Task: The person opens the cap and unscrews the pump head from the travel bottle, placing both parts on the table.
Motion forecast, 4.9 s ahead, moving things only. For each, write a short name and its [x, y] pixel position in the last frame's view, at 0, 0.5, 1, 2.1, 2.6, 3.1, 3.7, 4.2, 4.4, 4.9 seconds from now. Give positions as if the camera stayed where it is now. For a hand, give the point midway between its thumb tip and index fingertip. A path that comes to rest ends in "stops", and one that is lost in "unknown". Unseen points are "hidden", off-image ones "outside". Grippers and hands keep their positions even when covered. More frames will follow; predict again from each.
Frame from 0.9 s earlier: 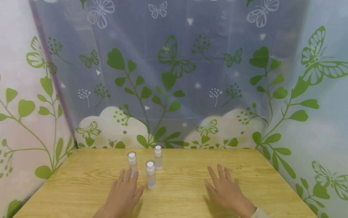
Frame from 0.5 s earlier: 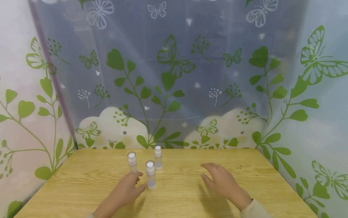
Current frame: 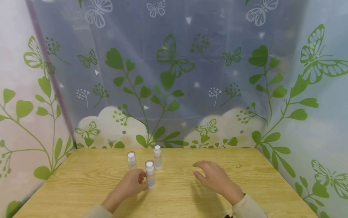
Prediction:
clear travel bottle: [151, 179] [150, 178] [150, 180] [159, 197] [159, 204] [159, 206] stops
clear plastic cap: [150, 165] [149, 164] [149, 165] [177, 190] [177, 196] [177, 200] [178, 202] stops
white pump head: [150, 168] [149, 168] [149, 169] [173, 191] [173, 197] [173, 201] [174, 204] stops
left hand: [149, 179] [152, 180] [153, 180] [162, 198] [160, 203] [161, 205] stops
right hand: [192, 167] [189, 173] [183, 171] [177, 189] [174, 195] [175, 198] [175, 199] stops

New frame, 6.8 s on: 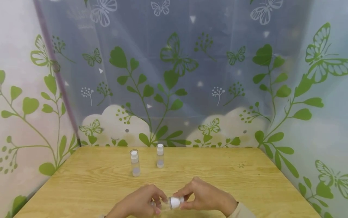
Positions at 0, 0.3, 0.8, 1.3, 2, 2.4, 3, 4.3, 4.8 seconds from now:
clear travel bottle: [163, 205] [164, 204] [164, 204] [164, 205] [164, 205] [164, 205] [158, 202] [157, 200] [156, 200]
clear plastic cap: [180, 201] [181, 201] [181, 200] [181, 201] [182, 201] [182, 201] [193, 190] [195, 186] [196, 183]
white pump head: [176, 202] [176, 201] [177, 201] [177, 202] [177, 202] [178, 202] [170, 197] stops
left hand: [163, 204] [163, 204] [163, 203] [164, 204] [164, 204] [164, 204] [155, 201] [155, 199] [155, 198]
right hand: [176, 197] [176, 197] [177, 197] [177, 198] [177, 199] [178, 198] [192, 186] [193, 182] [195, 179]

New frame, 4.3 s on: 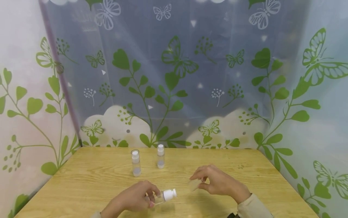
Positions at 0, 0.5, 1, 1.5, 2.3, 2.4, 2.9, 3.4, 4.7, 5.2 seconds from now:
clear plastic cap: [195, 184] [196, 181] [201, 173] [202, 171] [204, 167] [204, 167] [206, 165] [208, 165] hidden [211, 165]
right hand: [193, 181] [195, 178] [198, 172] [198, 170] [202, 164] [202, 164] [205, 163] [206, 162] [197, 155] [185, 175]

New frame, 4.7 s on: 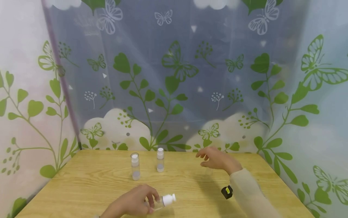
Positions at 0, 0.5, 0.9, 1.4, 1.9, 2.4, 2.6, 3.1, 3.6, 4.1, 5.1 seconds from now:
left hand: [155, 203] [157, 205] [157, 205] [159, 206] stops
right hand: [197, 159] [184, 179] [180, 188] [179, 189] [174, 193] [173, 196] [173, 196] [171, 199] [170, 201] [171, 203] [170, 198]

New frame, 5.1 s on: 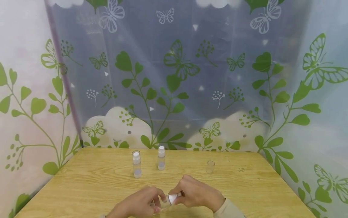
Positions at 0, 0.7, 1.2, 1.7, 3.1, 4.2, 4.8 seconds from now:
right hand: [170, 195] [169, 188] [169, 191] [170, 193] [169, 189] [170, 193] [171, 191]

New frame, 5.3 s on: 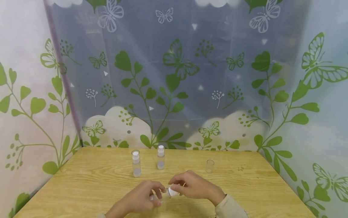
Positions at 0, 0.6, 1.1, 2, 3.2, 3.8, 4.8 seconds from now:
right hand: [170, 182] [170, 186] [171, 189] [170, 183] [171, 188] [172, 189] [171, 185]

